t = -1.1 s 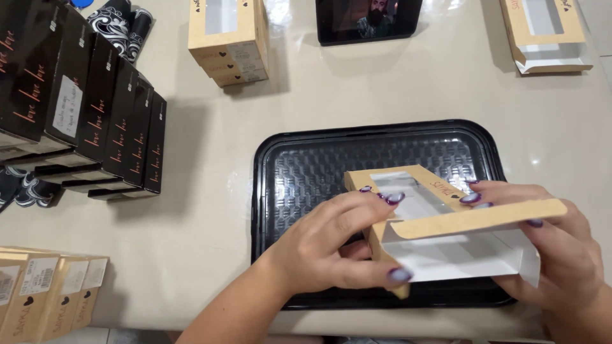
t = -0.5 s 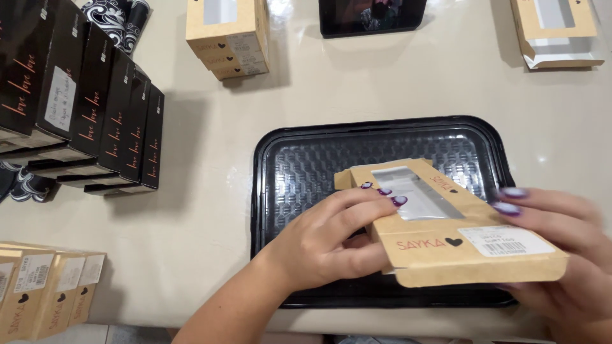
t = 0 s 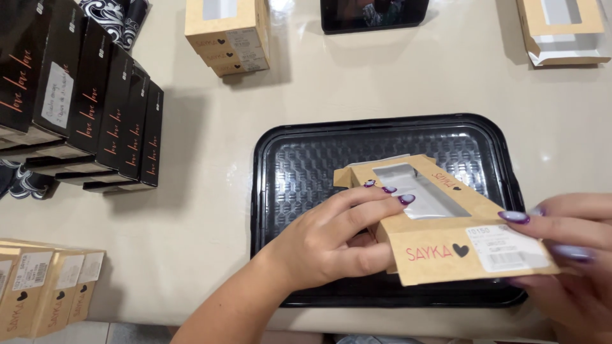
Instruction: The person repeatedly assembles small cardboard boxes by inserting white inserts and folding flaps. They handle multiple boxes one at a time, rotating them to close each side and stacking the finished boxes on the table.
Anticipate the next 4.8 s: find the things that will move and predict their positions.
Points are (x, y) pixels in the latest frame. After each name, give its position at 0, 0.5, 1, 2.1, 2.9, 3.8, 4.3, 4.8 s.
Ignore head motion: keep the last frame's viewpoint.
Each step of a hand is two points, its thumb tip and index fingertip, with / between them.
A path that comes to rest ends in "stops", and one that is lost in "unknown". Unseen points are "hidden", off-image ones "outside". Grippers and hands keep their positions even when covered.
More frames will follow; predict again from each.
tan cardboard box with window: (440, 216) (434, 216) (424, 205) (424, 199) (471, 209) (481, 270) (480, 279) (477, 243)
left hand: (388, 234)/(392, 247) (382, 231)/(390, 244) (383, 225)/(408, 269) (388, 249)/(404, 250) (389, 240)/(374, 192) (397, 260)/(411, 235) (399, 258)/(414, 244) (395, 254)/(405, 226)
right hand: (526, 269)/(519, 225) (519, 287)/(498, 253) (501, 256)/(486, 248) (528, 196)/(496, 129) (453, 239)/(461, 180) (536, 232)/(511, 240) (567, 281)/(542, 265) (526, 196)/(496, 202)

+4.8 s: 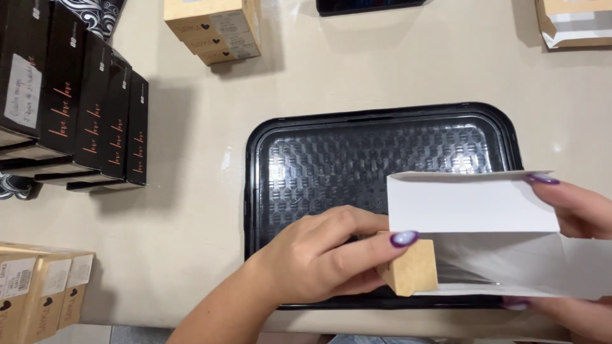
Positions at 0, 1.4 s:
tan cardboard box with window: (478, 244) (474, 231)
left hand: (391, 263)/(401, 239) (380, 268)/(403, 231)
right hand: (530, 189)/(498, 195) (529, 290)/(554, 192)

